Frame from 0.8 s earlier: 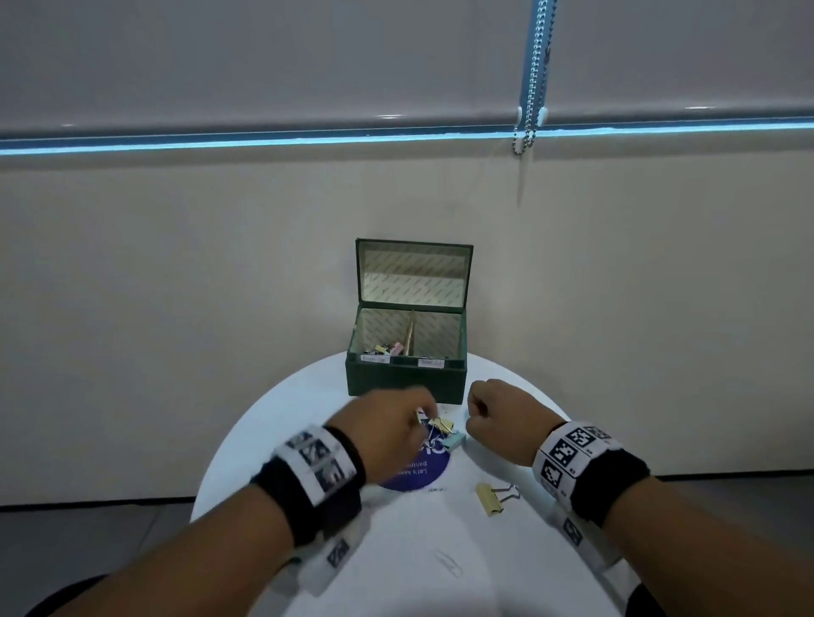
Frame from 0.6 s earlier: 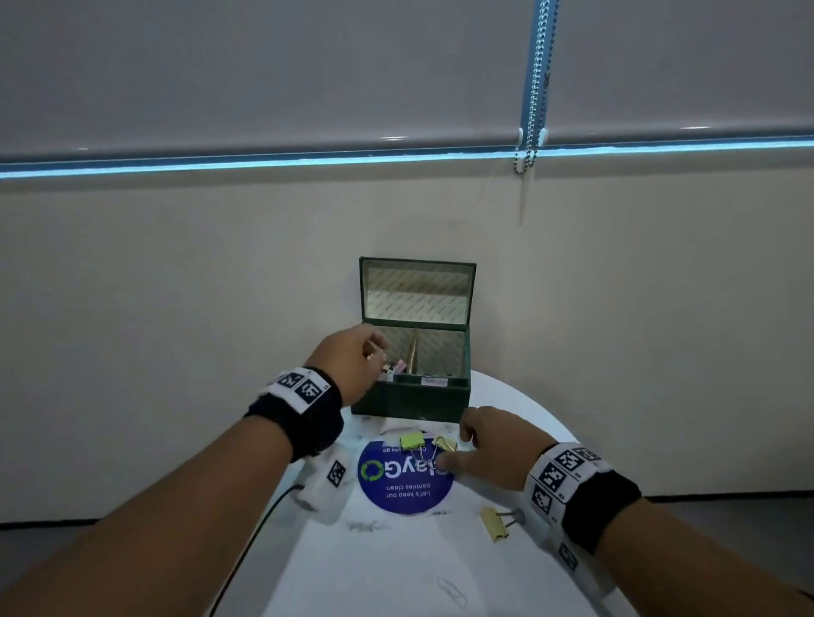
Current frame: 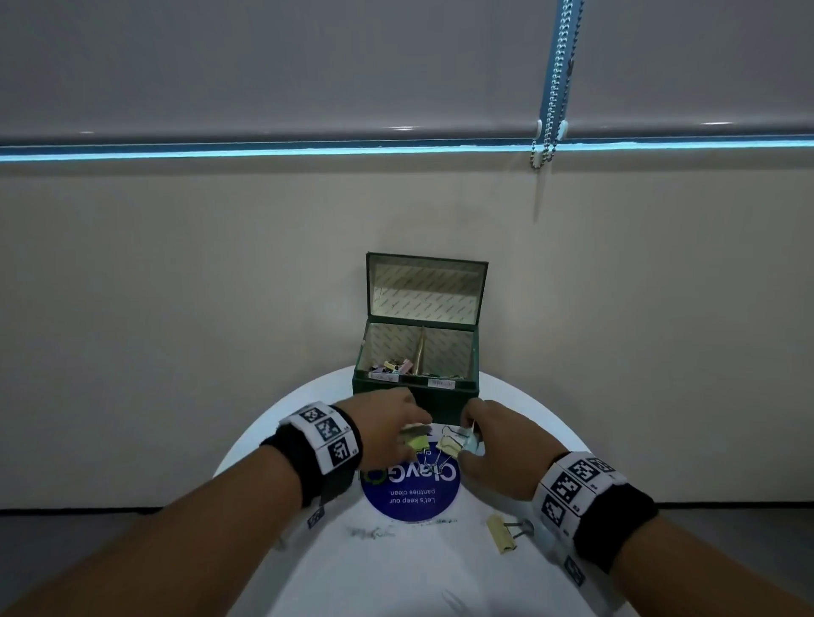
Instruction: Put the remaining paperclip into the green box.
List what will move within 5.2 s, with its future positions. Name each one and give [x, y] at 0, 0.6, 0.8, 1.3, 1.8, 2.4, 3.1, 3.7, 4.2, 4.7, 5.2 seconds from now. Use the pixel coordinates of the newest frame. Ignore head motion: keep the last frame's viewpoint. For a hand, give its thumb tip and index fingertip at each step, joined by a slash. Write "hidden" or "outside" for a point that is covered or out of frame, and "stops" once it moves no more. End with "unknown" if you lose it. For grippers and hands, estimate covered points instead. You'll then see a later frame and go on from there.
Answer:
large yellow binder clip: [502, 534] [502, 534] [502, 534] [502, 534] [502, 534] [504, 539] [433, 421] [388, 347] hidden hidden hidden
teal binder clip: [471, 440] [415, 340] [409, 347] [395, 365] [395, 365] [395, 365] [395, 365] [395, 365] hidden hidden hidden
lime green binder clip: [418, 443] hidden hidden hidden [376, 348] [386, 362] [386, 362] [386, 362] hidden hidden hidden
small yellow binder clip: [449, 447] [449, 447] [449, 447] [449, 447] [446, 450] [461, 445] [478, 439] [411, 348] hidden hidden hidden
left hand: [421, 454]/[434, 421] [397, 450]/[397, 439] [392, 447]/[392, 437] [388, 415]/[374, 414] [380, 351]/[364, 348] [516, 567]/[510, 529] [446, 449]/[474, 404] [392, 327]/[383, 333] [344, 455]/[360, 421] [351, 484]/[355, 492] [343, 492]/[362, 493]
right hand: [456, 448]/[462, 431] [398, 343]/[401, 335] [389, 344]/[391, 319] [473, 427]/[452, 431] [470, 461]/[430, 429] [482, 461]/[471, 451] [465, 441]/[461, 444] [422, 342]/[424, 345] [501, 451]/[477, 449] [494, 475]/[485, 473] [430, 593]/[464, 549]

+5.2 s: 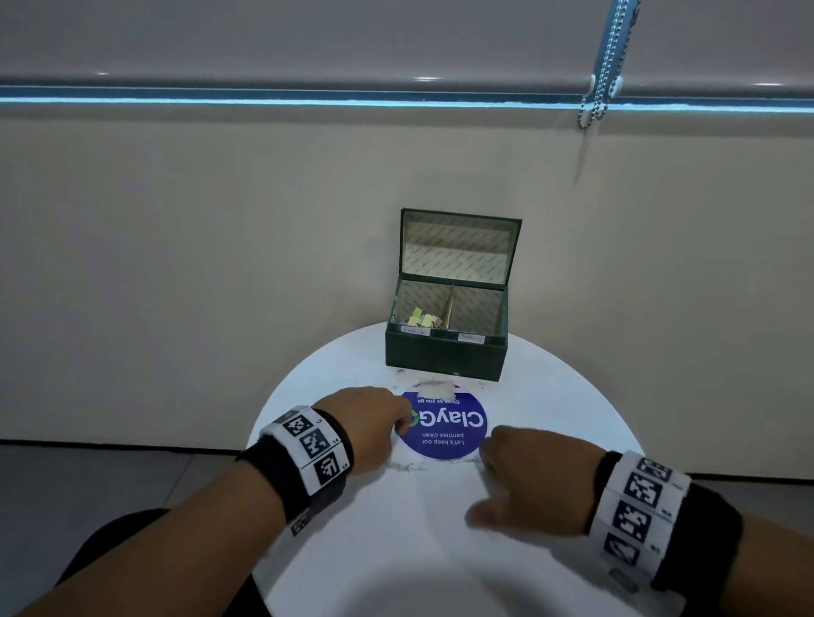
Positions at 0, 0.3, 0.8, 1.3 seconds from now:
left hand: [383, 428]/[401, 430] [340, 399]/[350, 401] [397, 406]/[414, 380] [395, 334]/[410, 348]
right hand: [468, 512]/[498, 480] [486, 517]/[487, 520] [499, 466]/[482, 466] [485, 303]/[470, 298]

